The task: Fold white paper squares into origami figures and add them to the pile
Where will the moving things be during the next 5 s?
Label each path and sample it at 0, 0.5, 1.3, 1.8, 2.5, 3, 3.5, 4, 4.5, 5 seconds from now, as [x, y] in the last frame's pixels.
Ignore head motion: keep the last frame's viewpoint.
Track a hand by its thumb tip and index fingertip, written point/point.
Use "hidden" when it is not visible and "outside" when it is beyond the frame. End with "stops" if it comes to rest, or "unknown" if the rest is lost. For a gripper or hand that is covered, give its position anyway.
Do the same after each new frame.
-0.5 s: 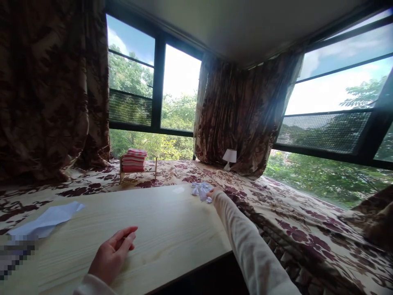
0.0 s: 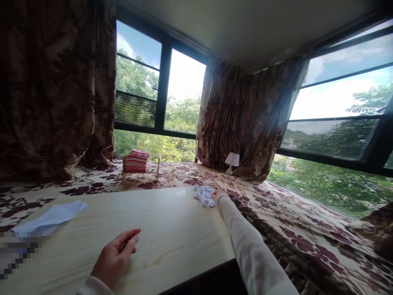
white origami figure: hidden hidden hidden hidden hidden hidden hidden [202, 203] [193, 212] [157, 231]
right hand: [211, 192]/[212, 190] [206, 199]/[206, 196] [204, 199]/[205, 197] [204, 197]/[204, 194] [216, 204]/[211, 199] [205, 199]/[206, 196] [204, 206]/[201, 203] [201, 208]/[202, 208] [200, 216]/[197, 219] [162, 239]/[162, 242]

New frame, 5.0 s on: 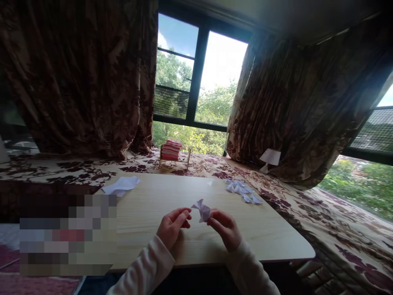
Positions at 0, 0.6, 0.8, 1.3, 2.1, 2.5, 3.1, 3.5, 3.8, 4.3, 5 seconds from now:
white origami figure: [202, 211] [188, 208] [189, 212] [193, 216] [194, 217] [195, 219] [193, 223] [195, 225] [188, 217] [186, 217] [243, 189]
left hand: [188, 211]/[192, 211] [190, 213]/[191, 209] [189, 213]/[192, 211] [192, 216]/[195, 214] [193, 217]/[196, 214] [195, 219]/[197, 214] [196, 219]/[197, 215] [196, 220]/[198, 217] [188, 211]/[188, 211] stops
right hand: [208, 219]/[207, 222] [194, 222]/[186, 220] [200, 219]/[195, 211] [205, 213]/[199, 210] [204, 211]/[199, 210] [201, 214]/[198, 216] [198, 217]/[195, 216] [199, 217]/[198, 222] [202, 220]/[199, 216] [194, 228]/[188, 231] [242, 193]/[241, 193]

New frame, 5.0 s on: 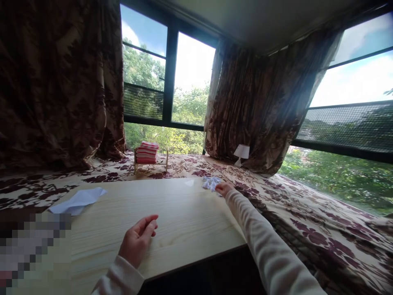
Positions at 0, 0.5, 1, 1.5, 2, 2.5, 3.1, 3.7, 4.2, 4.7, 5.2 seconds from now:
white paper sheet: hidden hidden hidden [84, 200] [87, 200] [86, 198] [173, 213] [161, 236] [157, 238] [166, 234] [162, 230]
left hand: [158, 221]/[158, 217] [158, 222]/[158, 218] [142, 213]/[144, 209] [80, 193]/[79, 188] [83, 205]/[85, 199] [80, 210]/[89, 204] [159, 235]/[171, 218] [157, 222]/[161, 227] [150, 216]/[158, 221] [159, 227]/[154, 227] [157, 226]/[158, 209]
right hand: [215, 189]/[215, 189] [224, 195]/[222, 194] [207, 207]/[204, 207] [176, 224]/[174, 225] [176, 224]/[173, 226] [176, 225]/[173, 226] [174, 213]/[171, 216] [164, 226]/[159, 222] [165, 231]/[157, 233] [172, 216]/[173, 213] [165, 228]/[165, 227]

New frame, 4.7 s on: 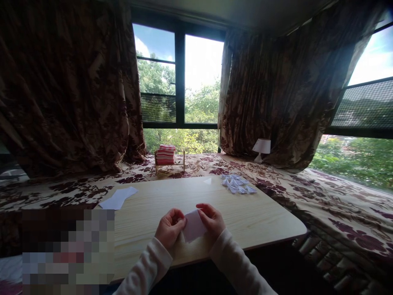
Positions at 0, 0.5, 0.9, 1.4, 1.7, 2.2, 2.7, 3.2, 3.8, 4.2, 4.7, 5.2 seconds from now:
left hand: [188, 219]/[183, 219] [186, 218]/[185, 203] [189, 219]/[190, 225] [191, 222]/[190, 229] [190, 222]/[189, 226] [190, 221]/[187, 226] [188, 221]/[187, 226] [189, 222]/[187, 226] [188, 223]/[187, 227] [188, 224]/[187, 228] [194, 225]/[191, 229] [195, 225]/[195, 234]
right hand: [198, 210]/[198, 208] [193, 220]/[192, 219] [195, 215]/[196, 218] [198, 212]/[197, 214] [196, 214]/[196, 216] [196, 215]/[196, 208] [196, 215]/[194, 215] [195, 216]/[194, 216] [195, 216]/[195, 218] [195, 216]/[194, 217] [202, 209]/[202, 214] [200, 212]/[200, 216]

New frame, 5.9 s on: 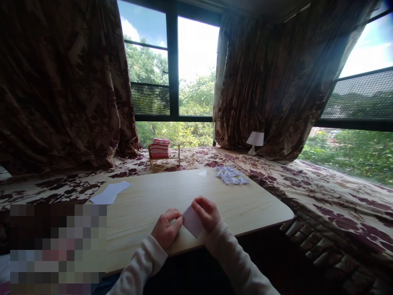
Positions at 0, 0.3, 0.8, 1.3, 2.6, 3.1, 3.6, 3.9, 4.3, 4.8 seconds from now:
white paper sheet: [192, 221] [193, 220] [184, 197] [182, 197] [184, 198] [181, 208] stops
left hand: [184, 217]/[183, 227] [184, 217]/[183, 228] [176, 204]/[178, 210] [178, 203]/[179, 208] [179, 207]/[181, 211] [181, 211]/[182, 207] stops
right hand: [193, 203]/[194, 208] [196, 199]/[194, 205] [179, 207]/[181, 207] [178, 210]/[179, 206] [190, 200]/[188, 199] [188, 207]/[188, 211] [189, 205]/[190, 196] stops

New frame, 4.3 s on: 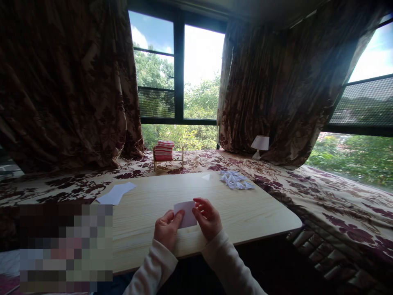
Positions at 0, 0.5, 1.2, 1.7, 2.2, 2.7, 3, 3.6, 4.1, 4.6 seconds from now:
right hand: [194, 209]/[193, 201] [194, 209]/[194, 199] [195, 208]/[193, 201] [197, 205]/[196, 208] [197, 205]/[195, 207] [193, 212]/[189, 204] [193, 212]/[188, 205] [195, 210]/[191, 208] stops

